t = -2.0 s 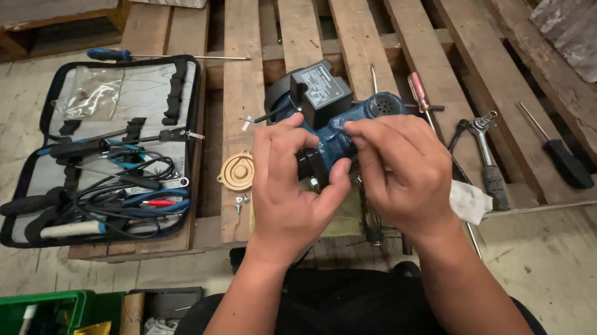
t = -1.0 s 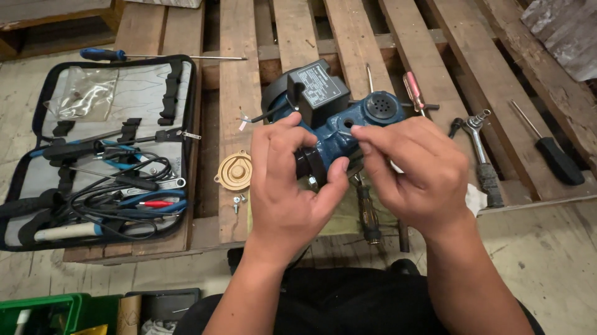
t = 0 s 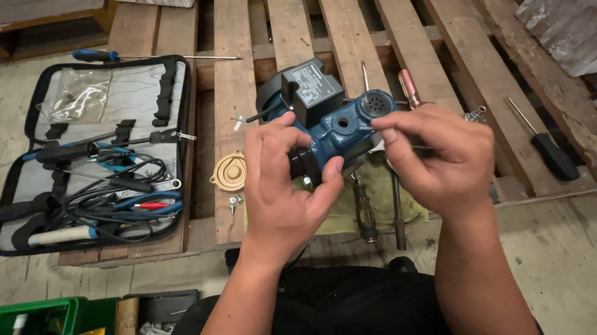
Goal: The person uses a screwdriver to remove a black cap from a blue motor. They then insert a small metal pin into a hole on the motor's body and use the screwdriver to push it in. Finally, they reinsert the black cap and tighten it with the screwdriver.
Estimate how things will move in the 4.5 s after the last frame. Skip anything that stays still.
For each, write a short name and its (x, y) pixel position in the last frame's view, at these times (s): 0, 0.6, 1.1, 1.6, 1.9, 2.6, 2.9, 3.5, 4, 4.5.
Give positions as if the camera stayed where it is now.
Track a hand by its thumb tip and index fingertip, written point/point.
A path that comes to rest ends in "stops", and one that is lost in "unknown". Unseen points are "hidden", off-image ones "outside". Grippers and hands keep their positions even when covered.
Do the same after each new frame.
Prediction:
small metal pin: (367, 129) (369, 122) (355, 139) (355, 132) (360, 134) (363, 129) (360, 133) (367, 122) (355, 118) (357, 122)
right hand: (387, 128)/(376, 124) (383, 123)/(376, 114) (373, 138)/(360, 132) (375, 130)/(363, 125) (377, 128)/(367, 124) (381, 127)/(371, 121) (379, 130)/(368, 126) (387, 119)/(376, 115) (372, 125)/(366, 113) (377, 123)/(367, 114)

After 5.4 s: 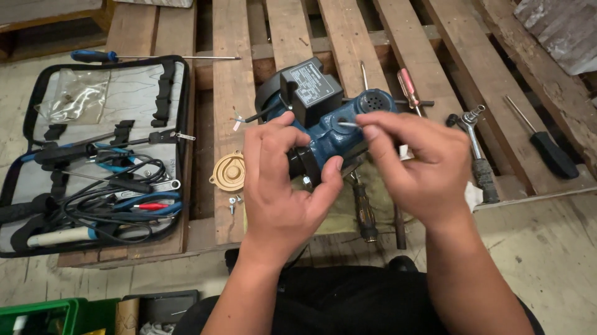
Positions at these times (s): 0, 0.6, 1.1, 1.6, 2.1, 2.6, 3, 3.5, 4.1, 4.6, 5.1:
small metal pin: (350, 125) (362, 114) (365, 115) (392, 125) (377, 128) (360, 135) (411, 127) (366, 173) (334, 206) stops
black plastic cap: hidden hidden hidden hidden (246, 145) (273, 135) (292, 135) (316, 145) (317, 147) (345, 116) (352, 113)
left hand: (335, 161)/(305, 142) (335, 160)/(304, 140) (335, 161)/(304, 141) (334, 160)/(302, 141) (251, 152)/(260, 115) (282, 145)/(256, 116) (297, 150)/(285, 117) (324, 155)/(316, 126) (328, 157)/(316, 129) (338, 132)/(353, 95) (356, 127)/(364, 109)
right hand: (370, 127)/(360, 118) (379, 121)/(372, 108) (382, 125)/(371, 114) (405, 126)/(404, 111) (397, 132)/(387, 125) (378, 136)/(372, 129) (432, 127)/(425, 121) (414, 184)/(411, 180) (339, 207)/(341, 203) (352, 207)/(350, 196) (385, 188)/(381, 180)

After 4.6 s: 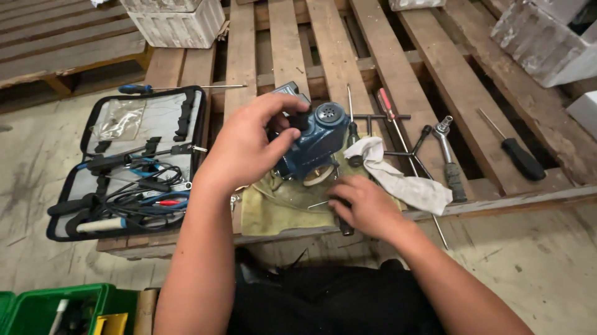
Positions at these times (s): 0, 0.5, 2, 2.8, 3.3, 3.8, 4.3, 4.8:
black and yellow screwdriver: (342, 218) (342, 218) (342, 218) (342, 218) (342, 218) (342, 218) (342, 218) (338, 197)
left hand: (295, 133)/(303, 106) (307, 129)/(314, 116) (309, 129)/(318, 100) (315, 121)/(295, 113) (307, 126)/(297, 115) (310, 127)/(307, 111) (317, 127)/(295, 115) (315, 124)/(294, 93)
right hand: (331, 204)/(329, 195) (356, 186)/(353, 180) (373, 170)/(371, 167) (375, 169)/(372, 166) (376, 169)/(372, 165) (378, 168)/(377, 166) (350, 206)/(352, 201) (330, 227)/(346, 201)

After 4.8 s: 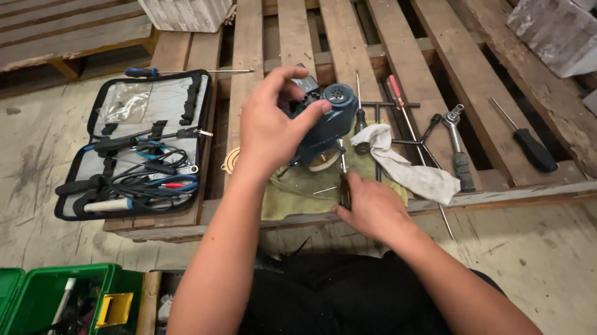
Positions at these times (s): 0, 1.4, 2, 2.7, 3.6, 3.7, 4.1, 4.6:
black plastic cap: (312, 100) (304, 104) (304, 104) (301, 106) (298, 101) (298, 101) (313, 105) (301, 104)
black and yellow screwdriver: (345, 184) (383, 113) (372, 106) (321, 147) (282, 81) (302, 72) (353, 78) (342, 134)
left hand: (325, 106)/(305, 74) (314, 109)/(280, 56) (322, 123)/(300, 75) (313, 123)/(313, 83) (305, 144)/(271, 108) stops
right hand: (336, 214)/(352, 188) (432, 133)/(400, 115) (379, 102)/(388, 131) (318, 214)/(306, 161) (237, 73)/(274, 68) (262, 57)/(283, 56) (361, 40)/(363, 57) (364, 189)/(355, 162)

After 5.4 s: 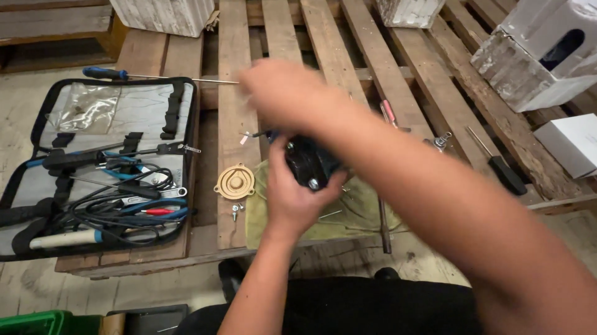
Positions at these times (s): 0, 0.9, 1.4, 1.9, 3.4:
black and yellow screwdriver: hidden (350, 91) (339, 88) (335, 97) (385, 150)
right hand: (253, 105)/(251, 96) (329, 4)/(318, 24) (321, 14)/(308, 28) (311, 26)/(303, 42) (401, 167)/(395, 155)

